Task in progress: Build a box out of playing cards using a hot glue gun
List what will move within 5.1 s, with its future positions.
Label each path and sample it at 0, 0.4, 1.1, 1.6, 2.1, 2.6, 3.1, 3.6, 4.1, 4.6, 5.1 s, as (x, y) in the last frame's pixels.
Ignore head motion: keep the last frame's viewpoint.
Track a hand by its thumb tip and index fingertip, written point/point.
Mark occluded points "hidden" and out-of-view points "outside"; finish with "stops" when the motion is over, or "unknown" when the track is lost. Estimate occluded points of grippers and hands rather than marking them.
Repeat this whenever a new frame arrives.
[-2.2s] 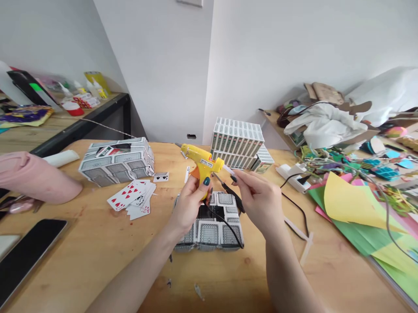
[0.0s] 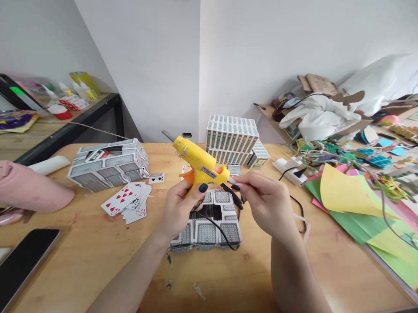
yellow hot glue gun: (200, 163) (202, 164) (221, 178) (241, 197) (228, 200) (228, 201) (216, 199) (205, 199) (204, 198) (205, 197) (211, 195)
long translucent glue stick: (271, 202) (266, 203) (283, 223) (280, 177) (270, 172) (269, 175) (242, 161) (218, 156) (213, 155) (214, 153) (223, 147)
left hand: (204, 185)/(203, 195) (207, 184)/(205, 195) (230, 214)/(237, 210) (194, 249)/(195, 217) (204, 247)/(196, 223) (206, 244)/(199, 224) (204, 243)/(205, 230) (200, 244)/(207, 233) stops
right hand: (240, 183)/(230, 187) (233, 180)/(227, 189) (226, 176)/(219, 176) (239, 201)/(243, 206) (231, 210)/(236, 207) (230, 209)/(236, 207) (223, 210)/(221, 206) (216, 211)/(217, 210) (221, 211)/(218, 211) (224, 209)/(219, 205) (225, 206)/(223, 199)

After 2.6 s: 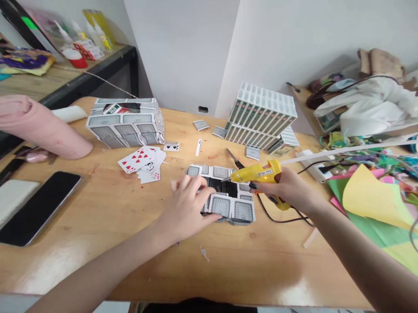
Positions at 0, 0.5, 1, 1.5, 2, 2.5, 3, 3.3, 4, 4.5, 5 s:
yellow hot glue gun: (261, 177) (247, 172) (233, 172) (232, 171) (234, 170) (238, 169) (280, 159) (308, 177) (279, 180) stops
long translucent glue stick: (343, 150) (306, 127) (264, 120) (254, 120) (257, 117) (270, 112) (334, 127) (355, 180) (336, 215) stops
left hand: (218, 215)/(213, 196) (217, 214)/(221, 202) (213, 214)/(223, 206) (215, 217)/(220, 208) (215, 218)/(220, 208) (212, 217)/(220, 206) (217, 211)/(215, 193) (212, 203)/(209, 181) (212, 221)/(215, 196) (212, 214)/(215, 198) (213, 221)/(215, 183)
right hand: (251, 188)/(256, 188) (244, 187)/(240, 183) (235, 187)/(235, 186) (240, 188)/(236, 187) (243, 187)/(239, 182) (244, 184)/(241, 177) (272, 176)/(269, 170) (295, 181)/(293, 182) (286, 189)/(291, 192) (221, 214)/(217, 198) (222, 206)/(217, 198)

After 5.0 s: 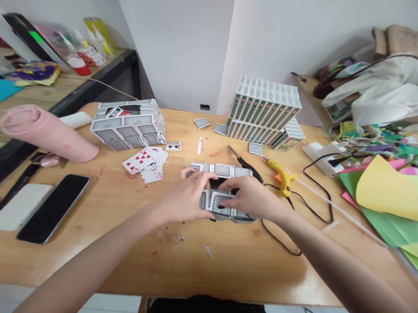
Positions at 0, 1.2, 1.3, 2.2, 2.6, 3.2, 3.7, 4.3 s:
left hand: (215, 219)/(216, 180) (216, 222)/(218, 180) (217, 222)/(218, 180) (203, 216)/(226, 178) (199, 208)/(231, 183) (199, 201)/(230, 179) (202, 204)/(229, 178) (199, 190)/(205, 183)
right hand: (223, 204)/(219, 195) (219, 201)/(220, 202) (219, 201)/(220, 200) (223, 213)/(215, 195) (215, 215)/(212, 195) (217, 211)/(213, 194) (233, 204)/(221, 181) unknown

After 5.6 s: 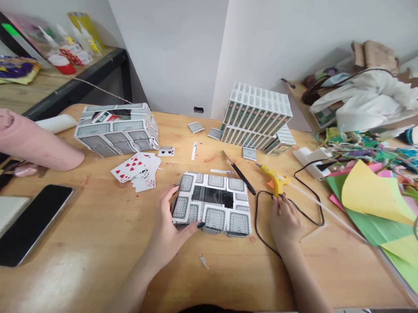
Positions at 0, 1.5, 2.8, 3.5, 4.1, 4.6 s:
flat playing-card box with black opening: (212, 203) (206, 192) (207, 184) (207, 185) (207, 185) (206, 190)
black-handled scissors: (239, 172) (264, 213) (233, 209) (227, 214) stops
left hand: (195, 219)/(175, 189) (190, 186)/(174, 162) (191, 179)/(173, 159) (192, 179)/(174, 159) (195, 185)/(172, 161) (188, 187)/(171, 163)
right hand: (275, 201)/(274, 198) (272, 222)/(264, 230) (241, 206)/(252, 227) (240, 209)/(241, 235) (240, 218)/(238, 239) (244, 207)/(239, 233)

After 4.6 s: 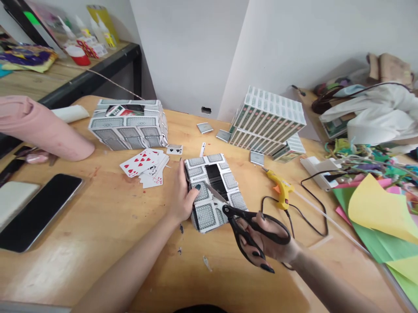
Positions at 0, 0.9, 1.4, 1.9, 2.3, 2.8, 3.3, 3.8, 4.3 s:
black-handled scissors: (240, 219) (239, 220) (239, 228) (236, 229) (234, 228) (232, 229) stops
right hand: (254, 213)/(247, 238) (252, 215)/(242, 244) (243, 235)/(241, 254) (241, 239)/(239, 252) (239, 236)/(235, 251) (233, 238)/(234, 250) (238, 242)/(230, 255) (241, 245)/(233, 254) (239, 248)/(229, 257)

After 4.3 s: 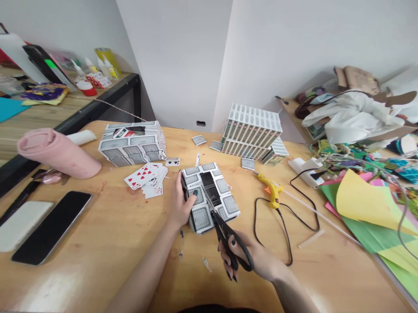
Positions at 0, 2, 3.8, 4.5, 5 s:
right hand: (229, 239)/(224, 252) (227, 226)/(221, 246) (242, 218)/(220, 247) (236, 227)/(222, 239) (229, 230)/(221, 249)

